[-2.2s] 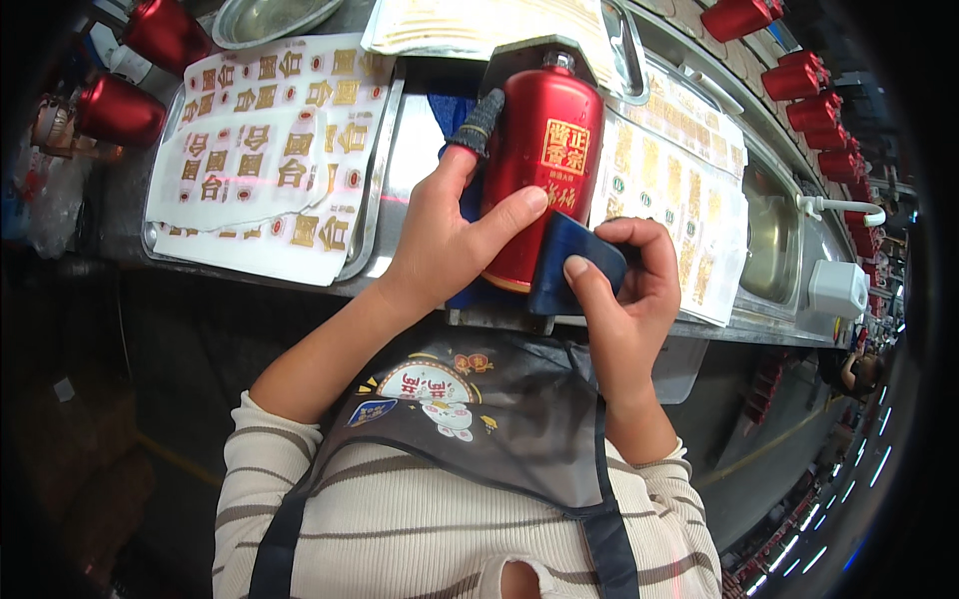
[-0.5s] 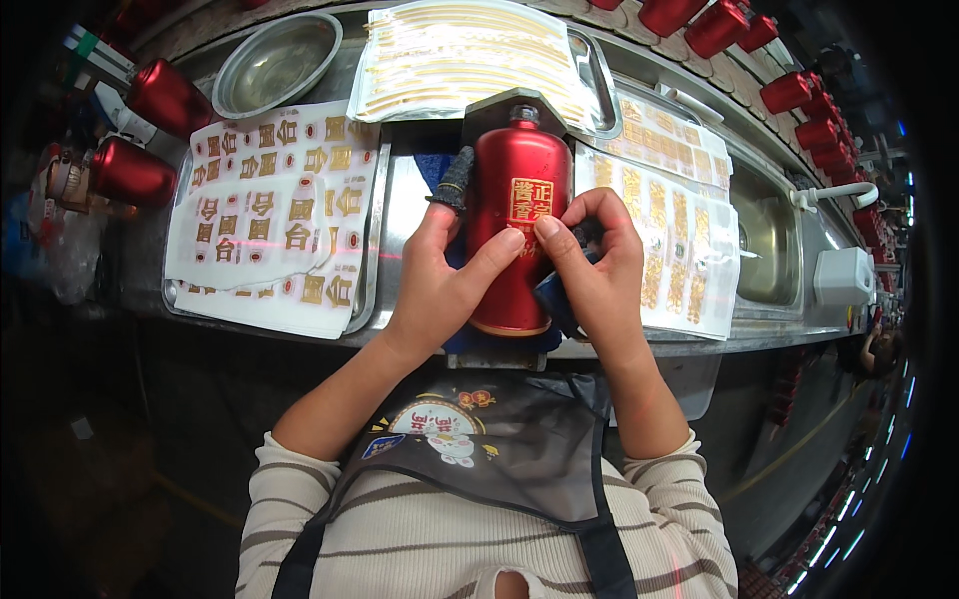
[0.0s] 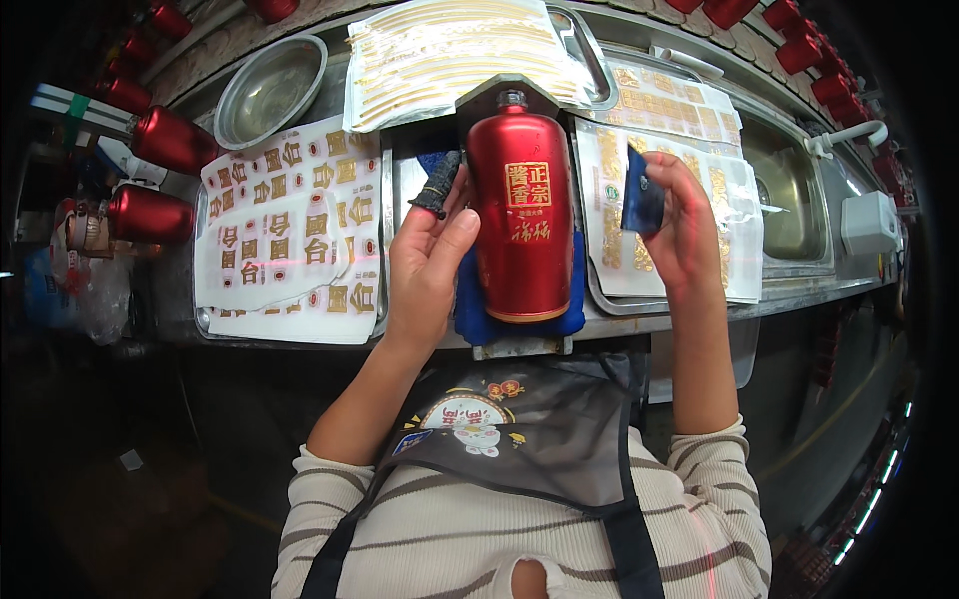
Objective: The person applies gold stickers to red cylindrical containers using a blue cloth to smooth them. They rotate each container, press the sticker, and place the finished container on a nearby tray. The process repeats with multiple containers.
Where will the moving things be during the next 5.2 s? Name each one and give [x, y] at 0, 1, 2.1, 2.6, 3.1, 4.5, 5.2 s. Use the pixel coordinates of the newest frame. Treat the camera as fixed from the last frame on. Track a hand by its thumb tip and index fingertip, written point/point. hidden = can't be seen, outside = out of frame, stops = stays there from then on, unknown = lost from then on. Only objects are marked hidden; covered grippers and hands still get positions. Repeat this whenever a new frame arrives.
red bottle with square gold label: [520, 210] [523, 207] [510, 217] [536, 205] [227, 436] [251, 365] hidden
dark blue squeegee card: [641, 192] [540, 291] [612, 181] hidden hidden hidden [714, 154]
left hand: [472, 208]/[466, 167] [476, 225]/[491, 209] [423, 96]/[439, 124] [510, 70]/[493, 78] [200, 441]/[200, 444] [245, 367]/[248, 368] [186, 395]/[184, 389]
right hand: [650, 164]/[643, 155] [554, 288]/[534, 297] [613, 164]/[607, 145] [540, 292]/[562, 189] [429, 258]/[338, 188] [643, 0]/outside [691, 92]/[697, 55]

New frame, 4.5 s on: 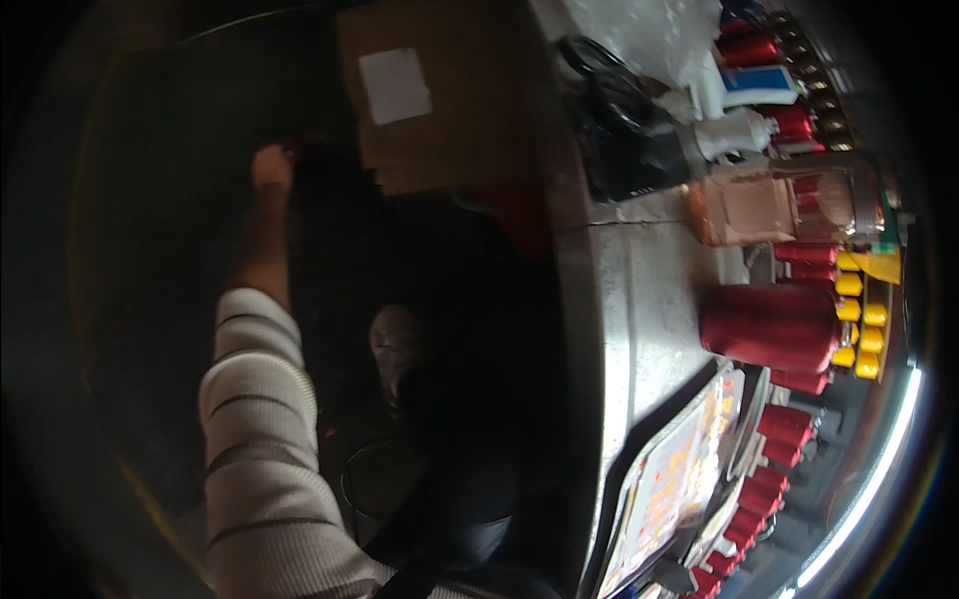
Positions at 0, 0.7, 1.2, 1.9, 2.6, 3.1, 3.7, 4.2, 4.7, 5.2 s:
red embossed bottle: hidden [783, 400] [783, 400] [779, 487] outside outside outside stops
left hand: [287, 147]/[284, 150] [248, 96]/[257, 78] [821, 439]/[831, 391] [811, 493]/[812, 487] outside outside outside unknown
right hand: [711, 587]/[726, 578] [669, 591]/[685, 587] [640, 586]/[663, 579] outside/[656, 597] outside outside outside outside outside outside

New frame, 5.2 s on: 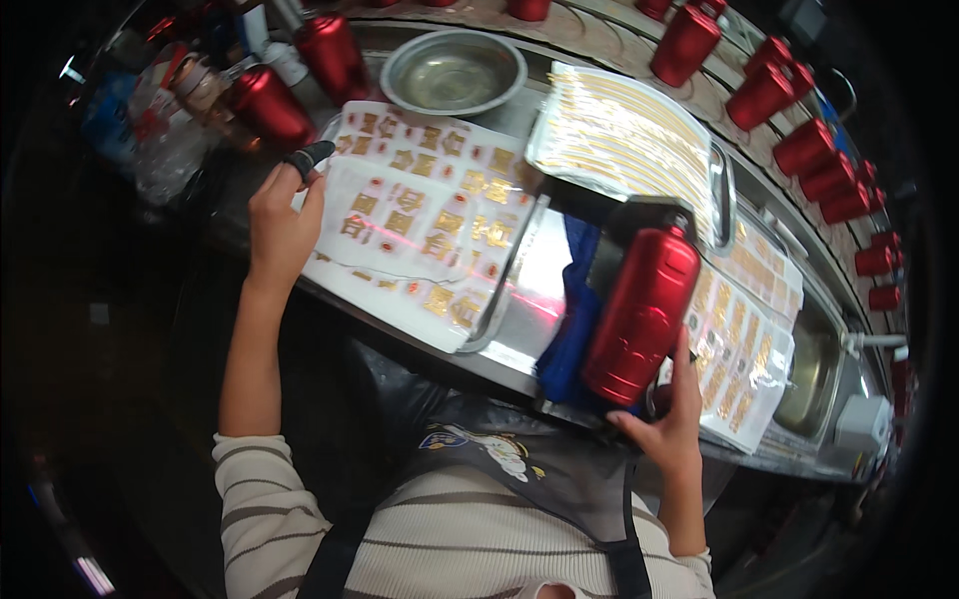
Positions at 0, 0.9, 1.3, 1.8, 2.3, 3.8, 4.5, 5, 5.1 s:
red embossed bottle: [643, 311] [625, 317] stops
gold two-character sticker: [333, 162] [646, 307] stops
left hand: [317, 179]/[318, 162] [671, 253]/[671, 234] [670, 249]/[675, 227] [676, 249]/[673, 232] [673, 250]/[675, 230] [661, 246]/[655, 229] [667, 250]/[658, 228] [679, 242]/[663, 227] [674, 244]/[656, 228]
right hand: [612, 413]/[686, 328] [651, 330]/[691, 275] [655, 330]/[690, 277] [644, 329]/[689, 278] [642, 327]/[689, 277] [682, 259]/[681, 250] [675, 260]/[680, 251] [676, 259]/[681, 246] [682, 263]/[685, 243]

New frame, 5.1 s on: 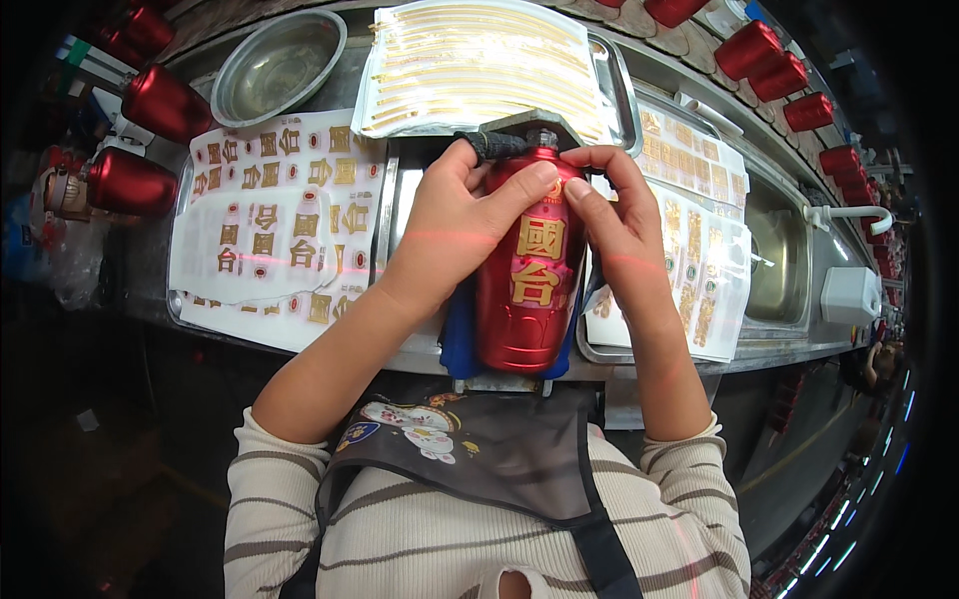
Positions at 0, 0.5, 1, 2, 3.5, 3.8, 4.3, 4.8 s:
dark blue squeegee card: hidden hidden [580, 352] hidden [594, 304] [574, 357] [572, 351] [569, 346]
left hand: [547, 171]/[526, 155] [534, 283]/[499, 246] [521, 267]/[493, 230] [520, 245]/[499, 208] [558, 199]/[515, 177] [521, 280]/[485, 236] [526, 283]/[489, 231] [538, 248]/[495, 224]
right hand: [568, 188]/[569, 162] [552, 275]/[590, 206] [564, 269]/[592, 206] [555, 239]/[573, 169] [580, 213]/[584, 172] [559, 270]/[586, 209] [554, 268]/[586, 206] [559, 255]/[584, 208]

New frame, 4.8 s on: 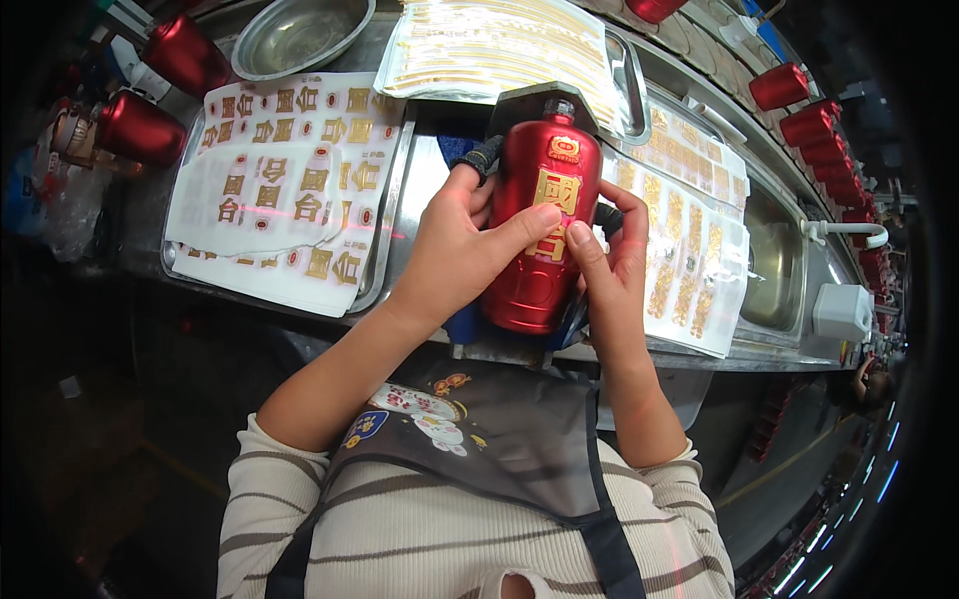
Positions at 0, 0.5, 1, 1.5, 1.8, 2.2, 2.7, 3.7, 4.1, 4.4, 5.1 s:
dark blue squeegee card: [577, 317] [620, 241] [612, 168] [624, 220] [620, 215] [589, 162] [573, 301] [566, 313] [564, 312] [563, 312] [570, 317]
left hand: [557, 211]/[511, 190] [543, 260]/[502, 208] [544, 262]/[506, 180] [551, 192]/[537, 160] [541, 182]/[505, 176] [514, 292]/[519, 255] [536, 227]/[514, 173] [510, 278]/[508, 242] [532, 263]/[526, 231] [514, 251]/[515, 221] [541, 247]/[509, 220]
right hand: [573, 223]/[597, 185] [629, 228]/[651, 190] [623, 140]/[640, 123] [631, 201]/[650, 189] [625, 200]/[644, 188] [589, 189]/[589, 167] [568, 289]/[591, 269] [572, 242]/[592, 225] [568, 239]/[598, 223] [562, 243]/[592, 228] [573, 242]/[590, 226]

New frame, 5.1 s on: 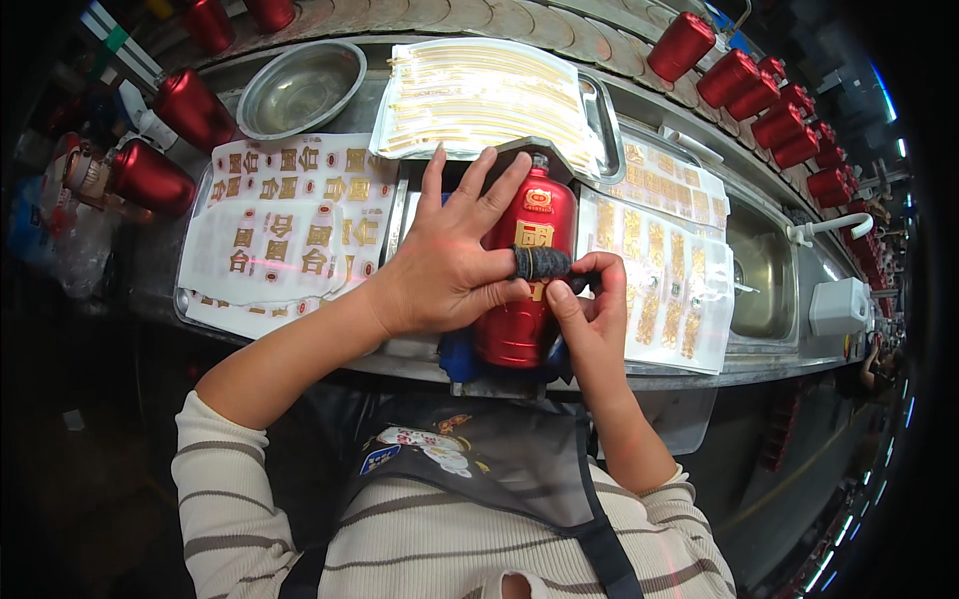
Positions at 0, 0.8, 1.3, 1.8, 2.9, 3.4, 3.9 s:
dark blue squeegee card: [559, 352] [587, 185] [568, 301] [581, 279] [749, 362] [782, 420] [601, 392]
gold strip sticker with green emblem: hidden hidden [699, 308] [699, 308] [725, 308] [683, 372] [514, 327]
left hand: [525, 291]/[496, 268] [463, 193]/[461, 186] [508, 277]/[498, 243] [507, 288]/[478, 230] [422, 247]/[420, 197] [610, 365]/[661, 301] [457, 309]/[446, 287]
right hand: [555, 283]/[572, 266] [568, 186]/[570, 160] [572, 283]/[587, 264] [601, 270]/[612, 256] [738, 325]/[744, 328] [728, 388]/[743, 371] [568, 333]/[573, 336]

